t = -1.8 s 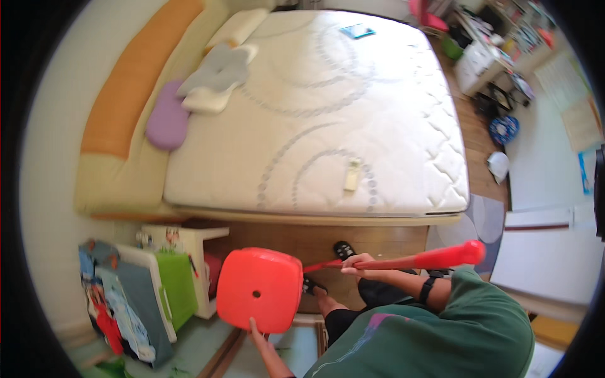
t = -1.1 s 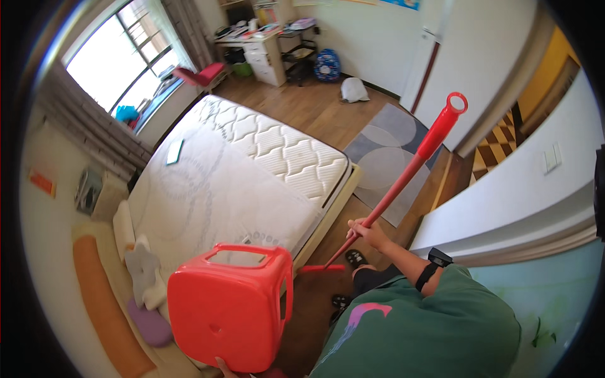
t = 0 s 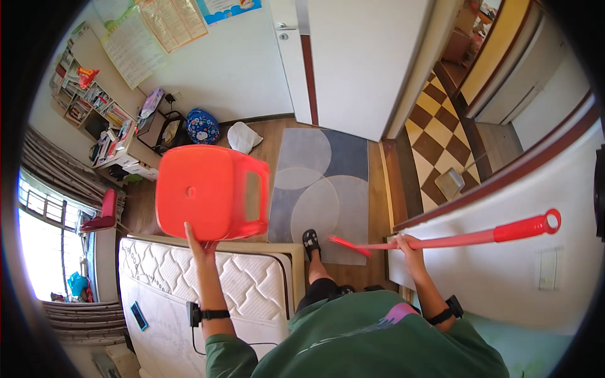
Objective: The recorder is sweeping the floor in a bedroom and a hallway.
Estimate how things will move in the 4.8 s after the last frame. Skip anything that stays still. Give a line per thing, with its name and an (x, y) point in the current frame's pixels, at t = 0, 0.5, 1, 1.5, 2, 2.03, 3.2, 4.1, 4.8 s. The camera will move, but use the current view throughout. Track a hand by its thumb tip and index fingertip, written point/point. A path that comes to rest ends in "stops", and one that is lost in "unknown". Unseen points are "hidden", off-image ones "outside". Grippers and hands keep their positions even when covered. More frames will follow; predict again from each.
red plastic stool: (210, 193) (228, 184) (232, 194) stops
red long-handled broom: (421, 244) (365, 207) (359, 196) (347, 175) (299, 179) (297, 186) outside outside outside
left hand: (185, 226)/(198, 221) (220, 193)/(222, 204) (225, 209)/(232, 214) (265, 219)/(267, 221) (318, 256)/(313, 257) (320, 251)/(312, 250) (306, 367)/(303, 366) (355, 352)/(359, 350) outside
right hand: (400, 236)/(400, 248) (365, 208)/(366, 210) (362, 194)/(364, 198) (343, 177)/(344, 178) (292, 172)/(307, 172) (290, 176)/(306, 176) outside outside outside

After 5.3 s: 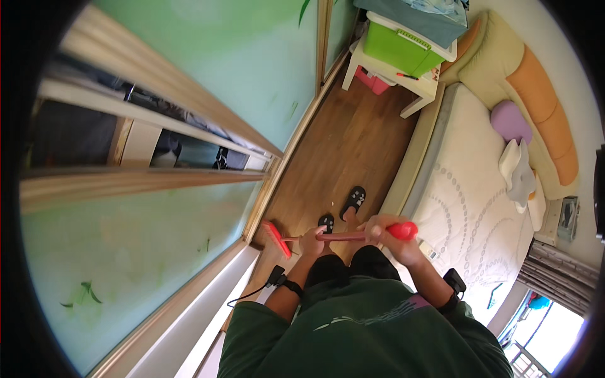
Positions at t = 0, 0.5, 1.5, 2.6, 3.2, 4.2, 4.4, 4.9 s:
red long-handled broom: (336, 236) (411, 132) (412, 75) (414, 66) (428, 104) (434, 204) (425, 162) (437, 215)
left hand: (324, 235)/(324, 227) (390, 143)/(394, 139) (393, 96)/(396, 97) (395, 94)/(398, 97) (405, 116)/(409, 120) (406, 194)/(406, 195) (405, 157)/(407, 159) (410, 221)/(411, 224)
right hand: (373, 231)/(378, 244) (479, 135)/(480, 146) (474, 69)/(471, 73) (466, 39)/(461, 42) (474, 114)/(472, 113) (463, 265)/(458, 265) (441, 198)/(441, 201) (473, 291)/(462, 294)

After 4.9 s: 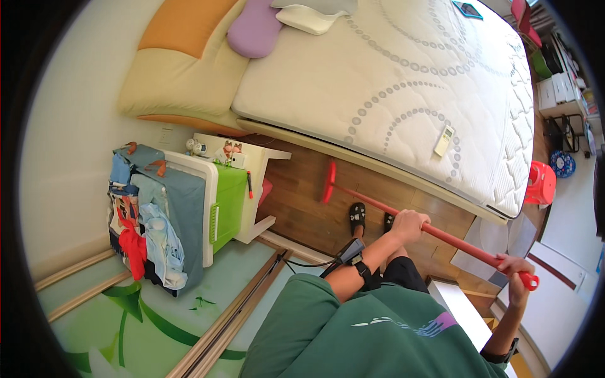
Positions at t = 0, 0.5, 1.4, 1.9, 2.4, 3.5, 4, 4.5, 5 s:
red long-handled broom: (423, 227) (392, 222) (446, 263) (480, 274) (499, 297) (397, 301) (377, 302) (282, 284) (333, 283)
left hand: (423, 227)/(425, 224) (389, 221)/(394, 221) (437, 263)/(440, 263) (462, 268)/(466, 270) (475, 292)/(476, 294) (373, 274)/(368, 276) (369, 276)/(368, 280) (281, 248)/(274, 249) (319, 240)/(321, 243)
right hand: (512, 276)/(509, 276) (451, 271)/(450, 273) (488, 327)/(486, 327) (513, 328)/(508, 334) (520, 353)/(510, 358) (397, 368)/(391, 362) (343, 337)/(343, 337) (205, 334)/(204, 320) (342, 334)/(334, 328)

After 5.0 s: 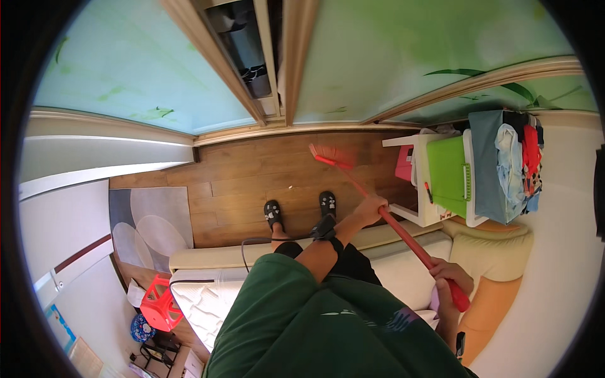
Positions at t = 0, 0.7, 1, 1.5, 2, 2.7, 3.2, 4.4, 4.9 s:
red long-handled broom: (386, 214) (359, 259) (380, 265) (373, 237) (140, 242) (51, 226) (39, 204) (52, 117) (56, 115)
left hand: (387, 213)/(384, 211) (357, 253)/(360, 255) (376, 259)/(384, 250) (226, 272)/(218, 264) (204, 289)/(206, 285) (131, 265)/(132, 263) (121, 269)/(124, 270) (75, 116)/(77, 113) (90, 72)/(94, 68)
right hand: (436, 282)/(439, 277) (387, 328)/(389, 325) (430, 353)/(428, 345) (393, 225)/(392, 239) (114, 206)/(132, 223) (47, 218)/(51, 223) (36, 196)/(39, 201) (51, 115)/(51, 122) (51, 120)/(54, 122)

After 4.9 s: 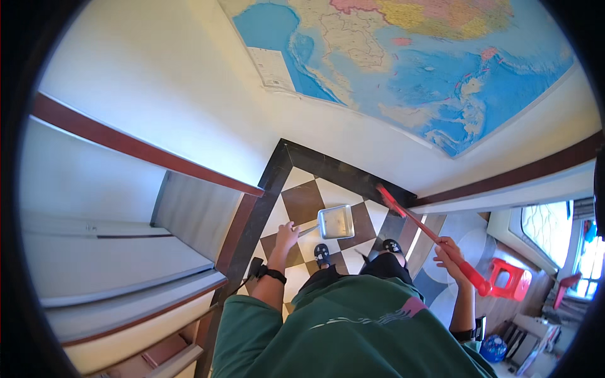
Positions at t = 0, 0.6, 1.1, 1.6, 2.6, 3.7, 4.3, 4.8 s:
red long-handled broom: (433, 236) (399, 273) (400, 286) (383, 321) (339, 317) (304, 317) (304, 259) (343, 308)
long-handled metal dustpan: (335, 223) (334, 223) (331, 223) (339, 217) (348, 220) (359, 233) stops
left hand: (298, 227)/(291, 222) (299, 237)/(301, 239) (291, 237)/(293, 235) (302, 219)/(304, 218) (320, 194)/(321, 195) (365, 219)/(364, 219) (365, 217)/(362, 219) (345, 213)/(343, 214)
right hand: (438, 250)/(437, 247) (401, 288)/(401, 282) (403, 271)/(401, 267) (379, 325)/(378, 322) (340, 319)/(341, 316) (290, 319)/(295, 315) (292, 264)/(298, 258) (340, 308)/(345, 305)

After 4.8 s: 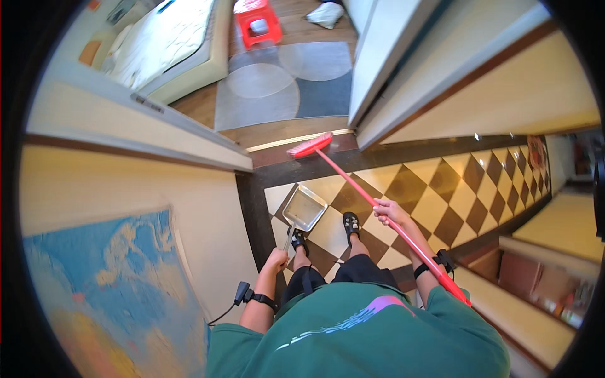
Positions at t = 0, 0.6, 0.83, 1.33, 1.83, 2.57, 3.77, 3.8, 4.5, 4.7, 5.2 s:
red long-handled broom: (373, 202) (394, 241) (401, 240) (390, 260) (376, 236) (392, 253) (286, 52) (283, 49) (200, 35) (185, 35) (152, 65)
long-handled metal dustpan: (304, 209) (319, 235) (317, 239) (315, 263) (311, 273) (314, 272) (253, 76) (250, 76) (186, 89) (171, 95) (153, 108)
left hand: (287, 255)/(289, 257) (323, 276)/(325, 274) (327, 285)/(328, 283) (328, 301)/(331, 299) (320, 315)/(323, 314) (317, 305)/(318, 309) (261, 87)/(260, 86) (258, 84)/(257, 82) (202, 77)/(202, 77) (186, 84)/(183, 85) (162, 105)/(161, 107)
right hand: (375, 208)/(369, 202) (402, 244)/(399, 245) (410, 242)/(403, 241) (396, 259)/(395, 262) (384, 239)/(385, 242) (405, 260)/(396, 256) (304, 57)/(298, 56) (298, 51)/(294, 51) (213, 25)/(210, 32) (191, 28)/(189, 35) (153, 64)/(154, 68)

